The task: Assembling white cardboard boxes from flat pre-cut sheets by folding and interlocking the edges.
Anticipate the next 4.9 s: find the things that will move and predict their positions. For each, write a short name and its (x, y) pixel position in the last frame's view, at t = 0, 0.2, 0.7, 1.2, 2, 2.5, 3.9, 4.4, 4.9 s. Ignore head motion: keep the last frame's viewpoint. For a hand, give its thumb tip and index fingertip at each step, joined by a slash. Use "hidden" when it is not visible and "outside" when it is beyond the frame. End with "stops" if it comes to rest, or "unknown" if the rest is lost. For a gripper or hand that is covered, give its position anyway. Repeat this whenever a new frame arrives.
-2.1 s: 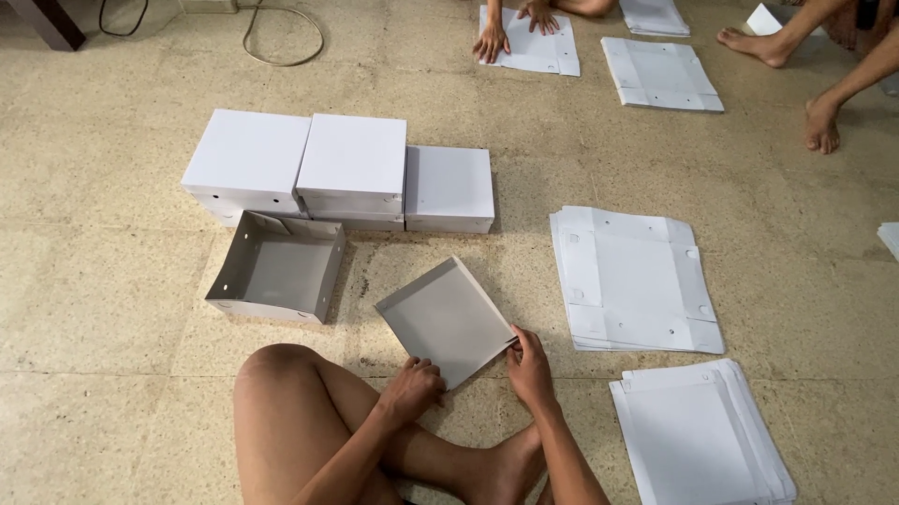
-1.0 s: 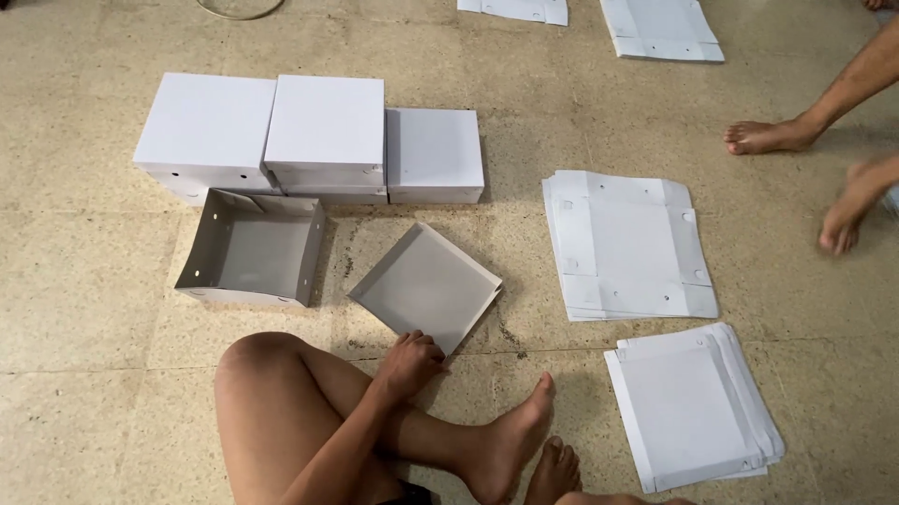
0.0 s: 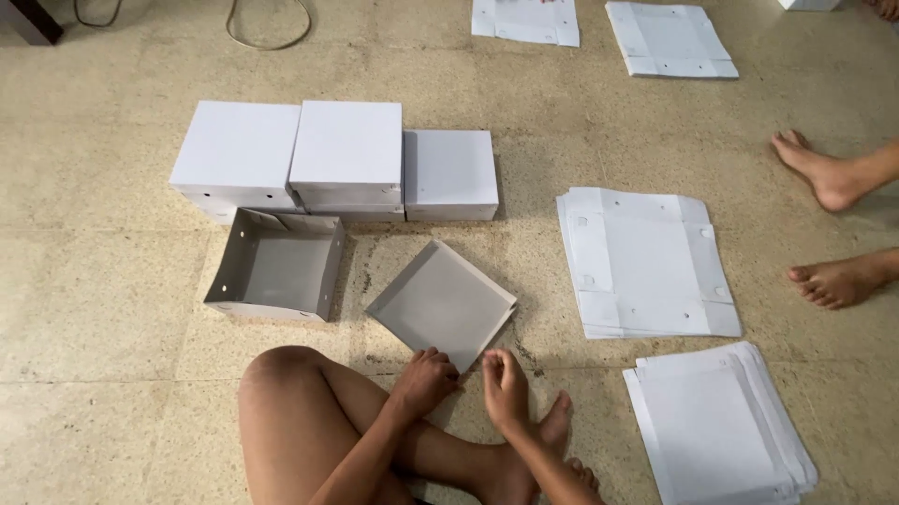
shallow cardboard box lid: (441, 304) (438, 305) (437, 306) (468, 303) (467, 302) (456, 296) stops
left hand: (459, 385)/(456, 380) (462, 384)/(453, 383) (457, 382)/(452, 386) (443, 372)/(447, 374) (425, 365)/(437, 360) (412, 347)/(408, 325) (410, 344)/(404, 331) (412, 342)/(408, 329) (416, 345)/(408, 325)
right hand: (482, 356)/(480, 350) (473, 367)/(478, 358) (478, 365)/(489, 346) (514, 354)/(549, 331) (515, 352)/(526, 336) (496, 349)/(503, 336) (499, 346)/(505, 334) stops

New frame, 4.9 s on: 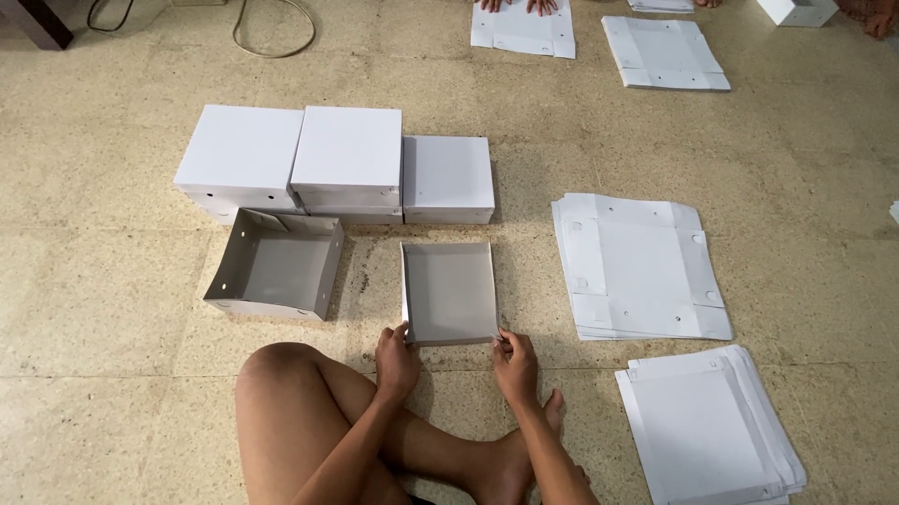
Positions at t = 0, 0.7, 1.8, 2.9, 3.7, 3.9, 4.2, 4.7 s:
shallow cardboard box lid: (449, 292) (448, 291) (424, 289) (415, 293) (438, 301) (440, 298) (454, 292) (457, 289)
left hand: (412, 343)/(405, 324) (413, 344)/(388, 315) (428, 339)/(417, 321) (448, 365)/(452, 354) (457, 382)/(456, 377) (457, 375)/(452, 372) (445, 361)/(443, 364) (433, 353)/(434, 356)
right hand: (497, 342)/(501, 330) (487, 350)/(499, 328) (497, 356)/(484, 357) (457, 361)/(457, 339) (480, 356)/(474, 339) (479, 356)/(473, 337) (476, 356)/(473, 332) (465, 358)/(466, 328)

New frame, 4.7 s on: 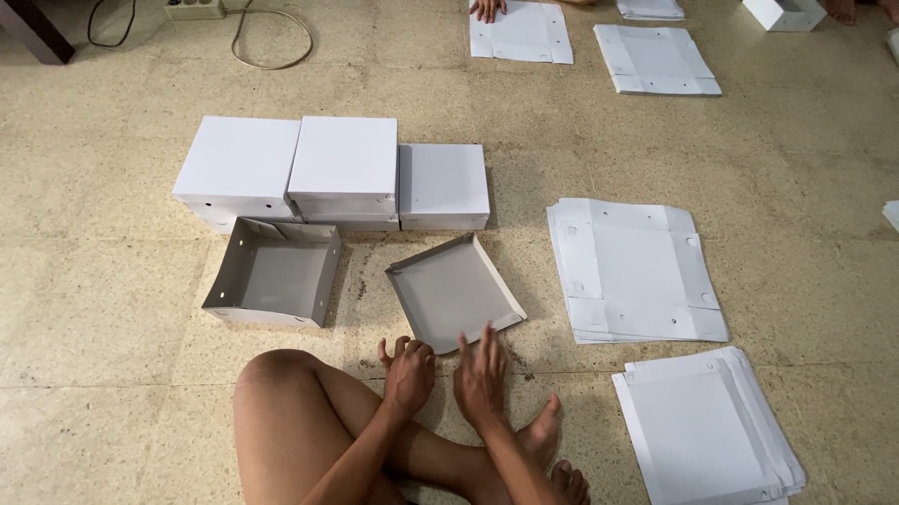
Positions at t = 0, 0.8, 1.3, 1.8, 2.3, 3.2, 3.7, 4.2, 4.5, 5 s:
shallow cardboard box lid: (454, 295) (449, 295) (450, 305) (450, 310) (444, 304) (446, 304) (443, 305) (444, 304) (443, 306) (448, 311)
left hand: (430, 358)/(431, 361) (435, 361)/(436, 366) (435, 357)/(433, 349) (410, 358)/(396, 330) (404, 350)/(391, 325) (398, 344)/(392, 330) (397, 345)/(391, 327) (398, 345)/(392, 329) (396, 347)/(393, 335) (397, 349)/(396, 335)
right hand: (462, 363)/(462, 333) (448, 365)/(447, 355) (441, 375)/(439, 370) (502, 356)/(519, 335) (498, 351)/(503, 338) (498, 347)/(503, 342) (493, 349)/(497, 348) (481, 347)/(498, 343) (480, 348)/(496, 347) (492, 348)/(498, 355)

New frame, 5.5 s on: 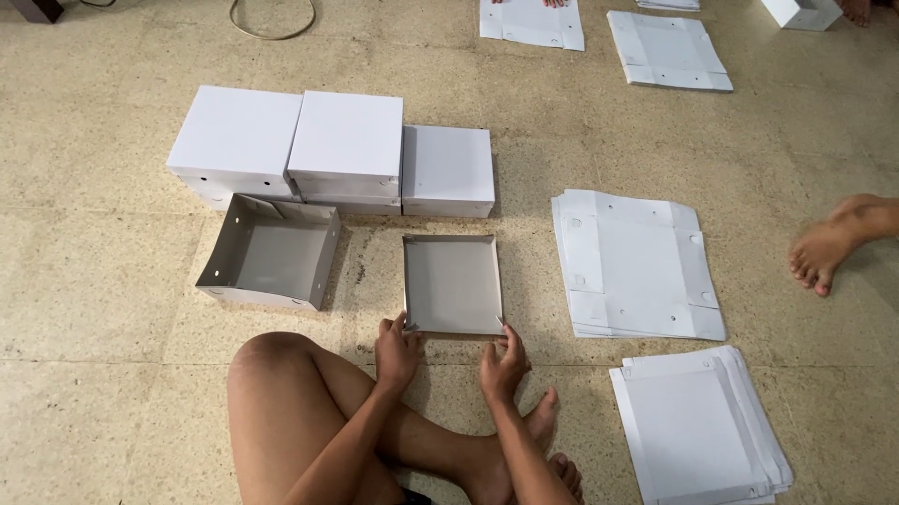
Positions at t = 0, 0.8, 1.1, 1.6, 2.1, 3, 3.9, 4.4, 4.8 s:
shallow cardboard box lid: (452, 285) (451, 289) (450, 290) (467, 287) (461, 292) (453, 288) (486, 310) (467, 279) (458, 273)
left hand: (416, 336)/(403, 314) (409, 331)/(403, 320) (405, 331)/(402, 319) (433, 334)/(431, 330) (456, 362)/(453, 362) (487, 356)/(489, 355) (517, 373)/(521, 365) (488, 338)/(496, 335) (483, 334)/(483, 326)
right hand: (491, 346)/(505, 328) (495, 335)/(501, 321) (494, 333)/(498, 322) (491, 341)/(534, 329) (492, 333)/(509, 325) (501, 341)/(496, 346) (544, 356)/(544, 361) (516, 330)/(515, 331) (486, 330)/(495, 327)

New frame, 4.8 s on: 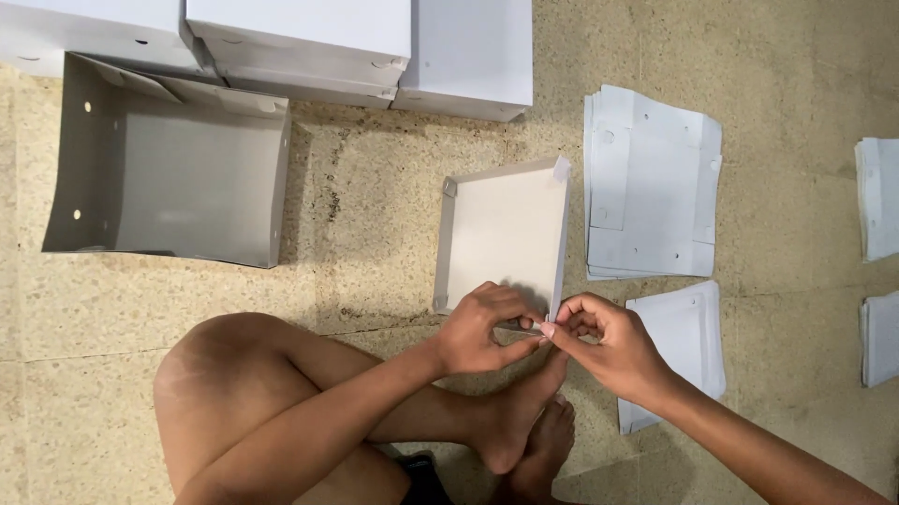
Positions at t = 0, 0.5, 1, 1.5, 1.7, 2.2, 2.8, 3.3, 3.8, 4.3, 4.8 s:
shallow cardboard box lid: (503, 240) (510, 235) (506, 228) (496, 223) (497, 222) (494, 223) (502, 231) (500, 230) (496, 229) (478, 226) (491, 230)
left hand: (545, 339)/(543, 325) (551, 329)/(558, 319) (553, 324)/(558, 312) (548, 321)/(555, 309) (549, 320)/(555, 310) (550, 315)/(556, 306) (552, 328)/(559, 318) (546, 329)/(555, 322) (541, 323)/(554, 317) (537, 322)/(541, 312) (540, 326)/(538, 318)
right hand: (548, 332)/(555, 324) (569, 322)/(569, 320) (573, 317)/(573, 315) (564, 311)/(563, 311) (567, 310)/(565, 312) (560, 314)/(563, 313) (559, 327)/(572, 326) (555, 334)/(568, 332) (550, 334)/(551, 330) (542, 346)/(532, 325) (553, 342)/(542, 330)

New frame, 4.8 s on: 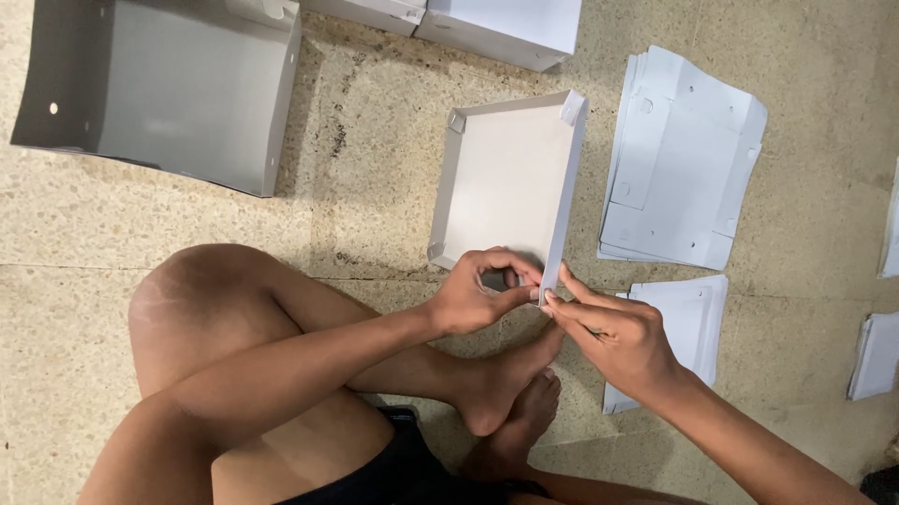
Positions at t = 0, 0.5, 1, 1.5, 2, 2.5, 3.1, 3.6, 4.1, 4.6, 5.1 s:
shallow cardboard box lid: (507, 185) (517, 185) (539, 193) (535, 243) (465, 303) (513, 240) (467, 193) (482, 201) stops
left hand: (545, 294)/(545, 286) (550, 297)/(551, 277) (547, 290)/(546, 284) (501, 316)/(504, 304) (382, 355)/(396, 339) (416, 298)/(413, 255) (424, 263)/(386, 200) (400, 250)/(400, 223) (406, 249)/(400, 228) (401, 245)/(405, 233) (401, 241)/(392, 227)
right hand: (557, 313)/(548, 299) (556, 302)/(544, 291) (579, 259)/(582, 229) (616, 209)/(615, 181) (573, 266)/(564, 234) (581, 282)/(590, 257) (515, 266)/(514, 254) (514, 283)/(523, 253) (512, 281)/(524, 258) (515, 272)/(519, 263) (515, 272)/(521, 256)

